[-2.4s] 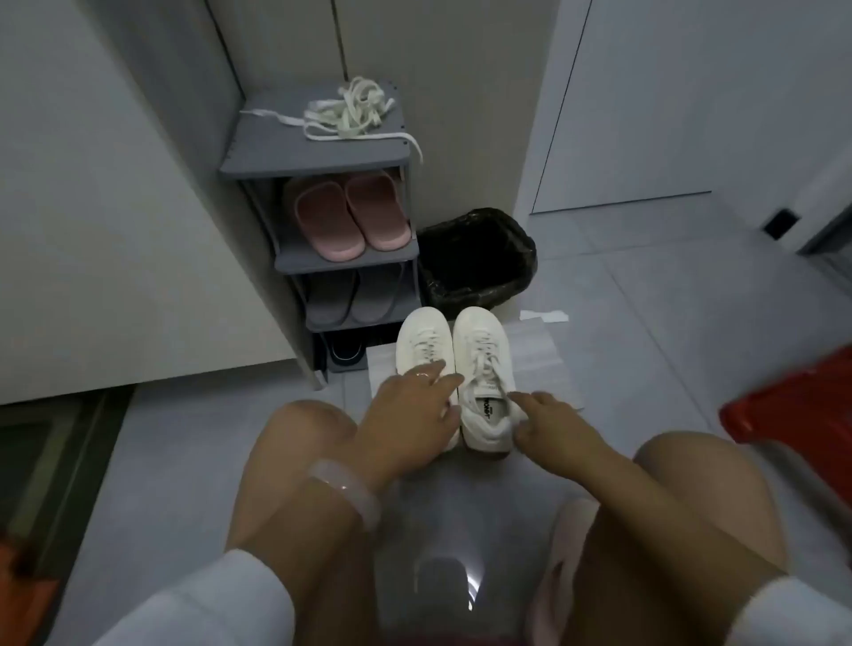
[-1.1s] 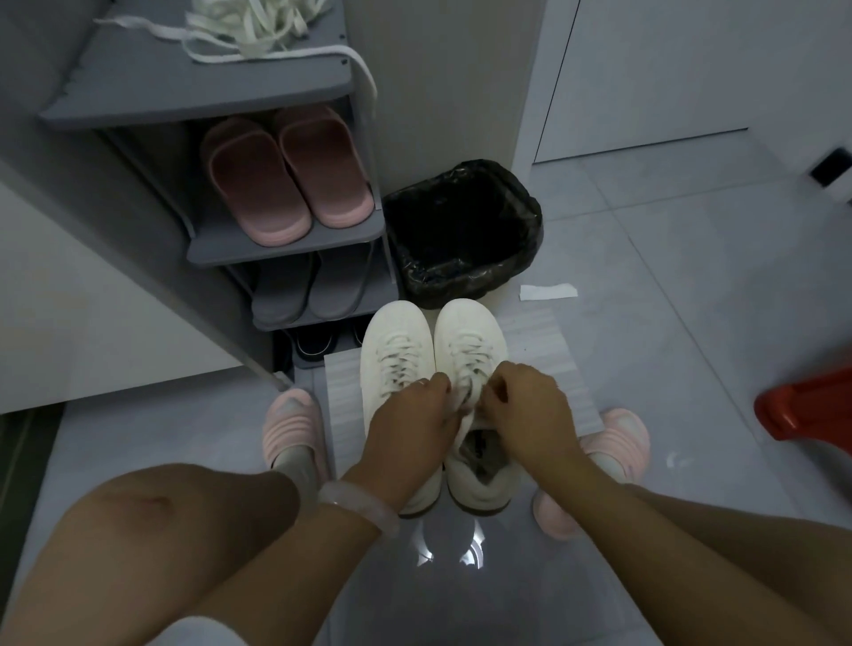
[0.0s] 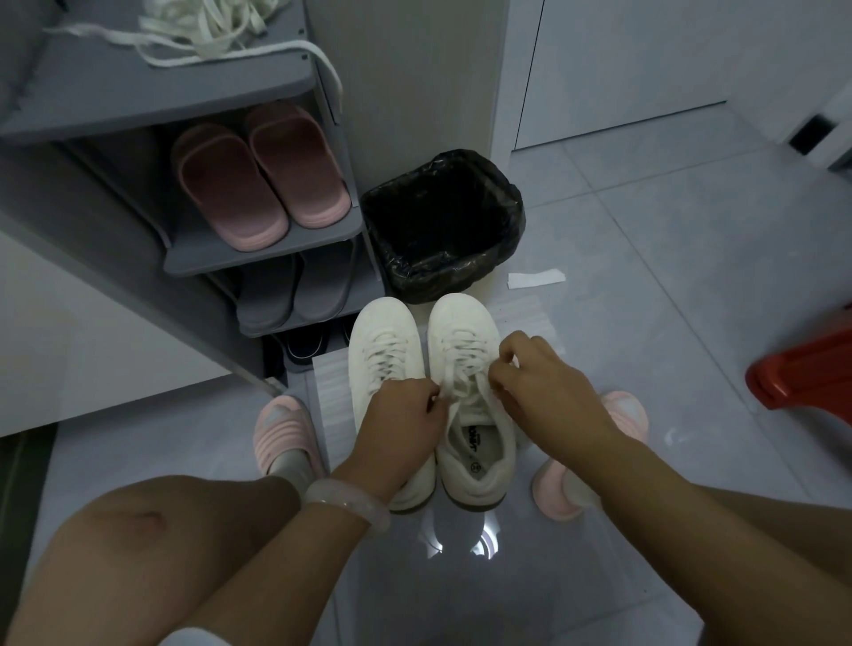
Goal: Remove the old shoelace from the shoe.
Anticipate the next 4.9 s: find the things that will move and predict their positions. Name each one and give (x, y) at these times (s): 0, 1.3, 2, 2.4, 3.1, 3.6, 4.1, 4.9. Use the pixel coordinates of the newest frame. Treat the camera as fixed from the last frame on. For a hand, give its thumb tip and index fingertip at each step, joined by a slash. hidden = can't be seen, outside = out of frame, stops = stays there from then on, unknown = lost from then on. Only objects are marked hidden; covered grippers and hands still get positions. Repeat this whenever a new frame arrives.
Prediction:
left hand: (438, 387)/(425, 420) (443, 384)/(431, 409) (444, 351)/(450, 366) (463, 383)/(448, 400) (420, 342)/(425, 351) (443, 372)/(432, 382) (442, 373)/(432, 383) (445, 393)/(440, 374)
right hand: (508, 408)/(509, 398) (530, 358)/(527, 348) (483, 394)/(485, 364) (479, 394)/(487, 366) (477, 394)/(469, 349) (476, 395)/(469, 359) (475, 395)/(469, 355) (483, 368)/(484, 367)

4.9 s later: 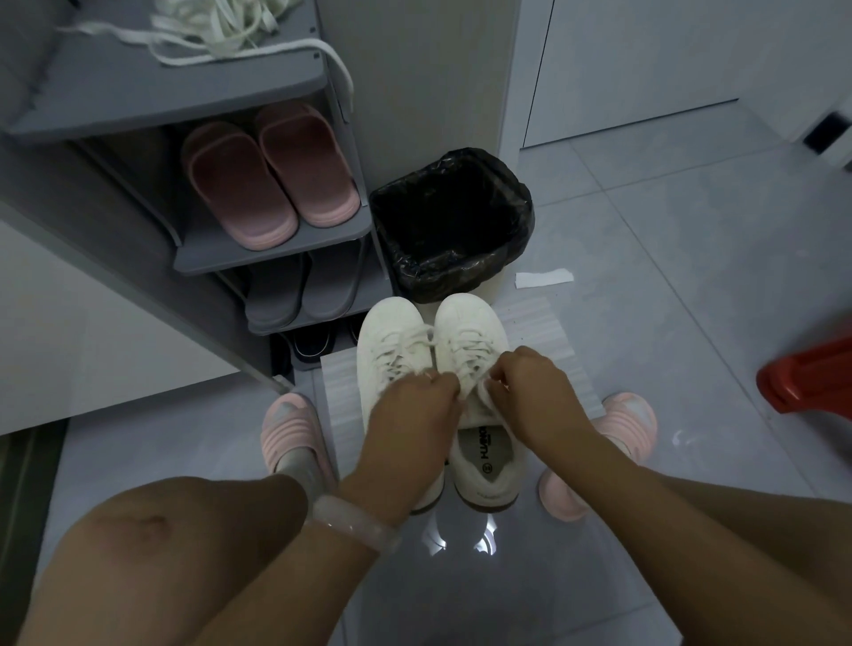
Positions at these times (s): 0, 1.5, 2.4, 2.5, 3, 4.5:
old white shoelace: (470, 358) (487, 360) (480, 364) (481, 362) (489, 360) (473, 360)
left hand: (457, 394)/(452, 375) (454, 396)/(446, 370) (471, 377)/(461, 379) (467, 373)/(461, 383) (458, 373)/(458, 378) (457, 372)/(457, 377)
right hand: (494, 369)/(495, 368) (558, 330)/(559, 326) (522, 413)/(514, 385) (520, 408)/(516, 391) (510, 373)/(518, 325) (458, 402)/(477, 351)

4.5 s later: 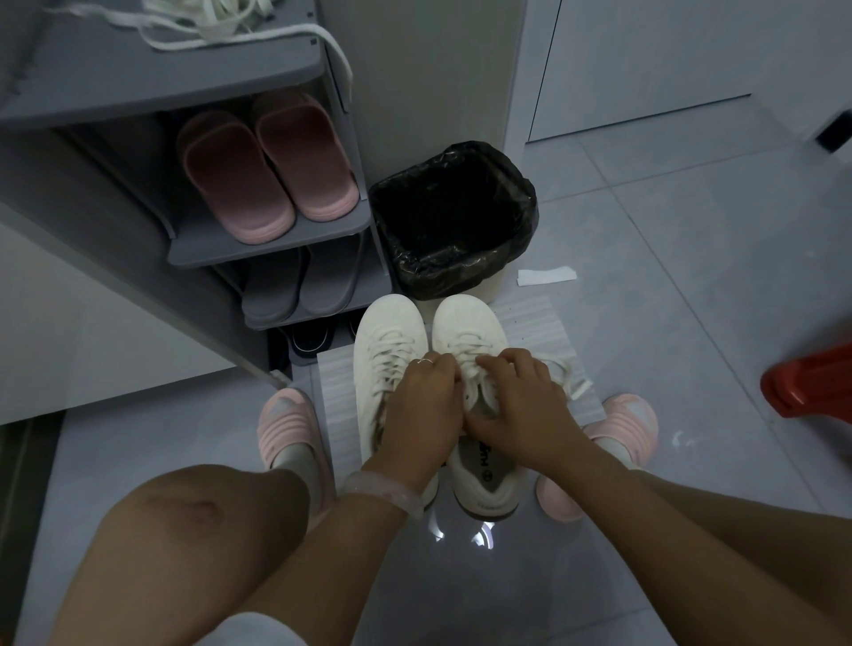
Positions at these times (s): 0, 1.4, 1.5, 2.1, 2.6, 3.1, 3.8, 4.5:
left hand: (454, 373)/(454, 378) (424, 333)/(431, 334) (401, 310)/(405, 308) (457, 373)/(460, 379) (400, 322)/(377, 290) (459, 393)/(450, 374) (453, 397)/(452, 403) (436, 398)/(429, 413)
right hand: (455, 403)/(475, 351) (449, 414)/(471, 349) (449, 414)/(472, 347) (448, 411)/(472, 346) (483, 369)/(482, 359) (473, 365)/(481, 377) (480, 359)/(487, 374) (518, 371)/(512, 360)

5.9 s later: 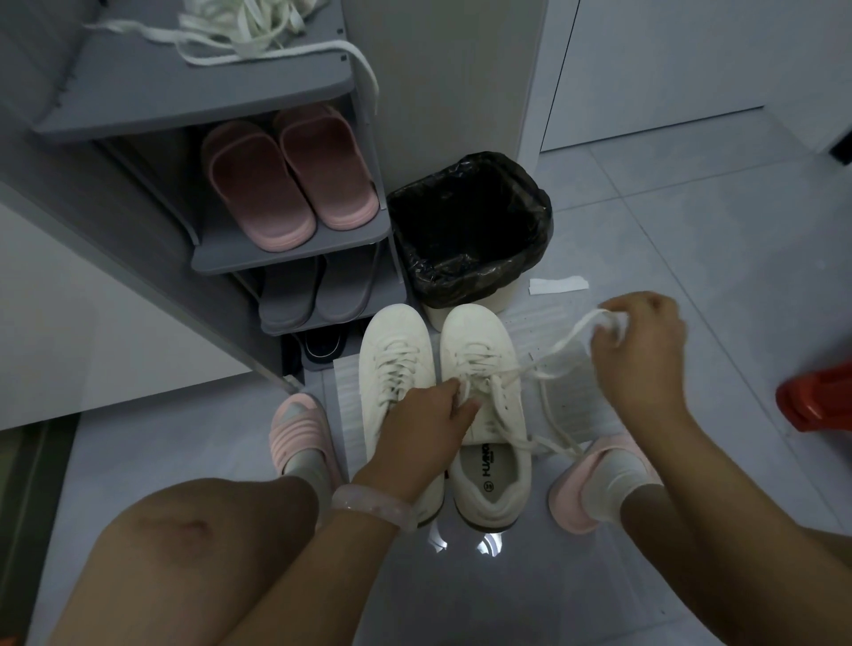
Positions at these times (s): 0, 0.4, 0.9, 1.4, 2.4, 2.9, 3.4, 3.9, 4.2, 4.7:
old white shoelace: (509, 370) (494, 370) (487, 362) (479, 361) (474, 362) (477, 362) (478, 363) (462, 355) (471, 363) (464, 360)
left hand: (476, 385)/(460, 402) (464, 370)/(464, 369) (464, 358)/(458, 367) (435, 344)/(425, 368) (397, 333)/(409, 324) (462, 368)/(454, 364) (461, 376)/(454, 369) (382, 319)/(393, 305) (443, 365)/(437, 338) (466, 396)/(458, 373)
right hand: (588, 337)/(588, 308) (531, 407)/(524, 385) (462, 436)/(476, 358) (458, 425)/(482, 354) (455, 426)/(480, 355) (454, 425)/(481, 359) (454, 426)/(480, 360) (452, 430)/(478, 356) (498, 363)/(496, 367) (478, 367)/(485, 382)

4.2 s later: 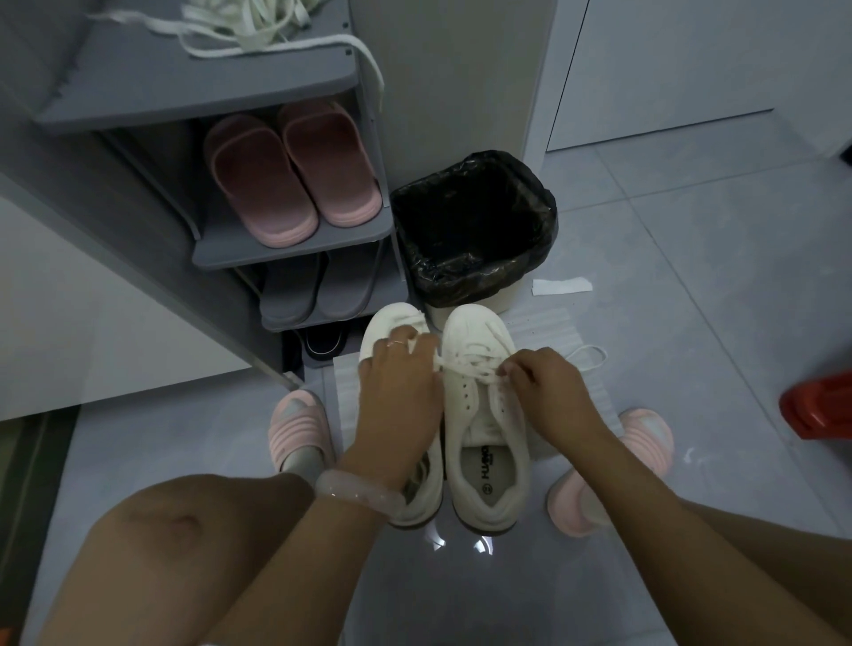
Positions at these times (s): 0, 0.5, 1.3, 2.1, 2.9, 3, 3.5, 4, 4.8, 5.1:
old white shoelace: (473, 364) (465, 360) (520, 375) (495, 369) (497, 369) (497, 369) (496, 370) (500, 367) (507, 360) (493, 363)
left hand: (444, 364)/(438, 337) (467, 397)/(459, 373) (450, 389)/(455, 376) (459, 394)/(459, 400) (483, 392)/(472, 382) (472, 393)/(468, 382) (472, 392)/(470, 377) (476, 401)/(492, 362) (471, 422)/(466, 409) (485, 382)/(468, 398)
right hand: (499, 364)/(498, 368) (480, 367)/(486, 383) (588, 354)/(601, 328) (520, 358)/(521, 360) (515, 374)/(516, 375) (527, 360)/(528, 365) (513, 370)/(514, 372) (518, 354)/(527, 368) (531, 356)/(529, 351) (489, 371)/(499, 348)

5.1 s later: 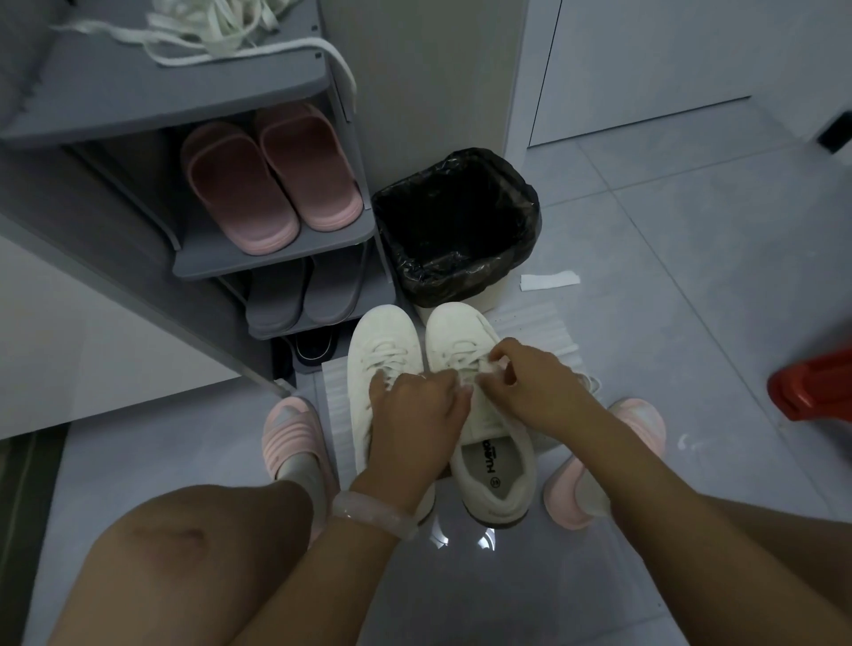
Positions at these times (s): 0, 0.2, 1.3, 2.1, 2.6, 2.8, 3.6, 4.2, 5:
old white shoelace: (479, 362) (473, 356) (498, 366) (476, 362) (480, 360) (466, 356) stops
left hand: (470, 381)/(456, 398) (456, 368)/(459, 360) (432, 326)/(421, 350) (427, 362)/(431, 359) (444, 362)/(450, 371) (387, 289)/(394, 297) (396, 288)/(392, 291) (431, 334)/(433, 338) (480, 421)/(482, 366)
right hand: (475, 370)/(485, 347) (462, 408)/(463, 345) (457, 443)/(488, 408) (450, 456)/(462, 404) (451, 464)/(462, 398) (450, 463)/(466, 404) (447, 467)/(471, 400) (449, 485)/(469, 417) (489, 349)/(487, 353)

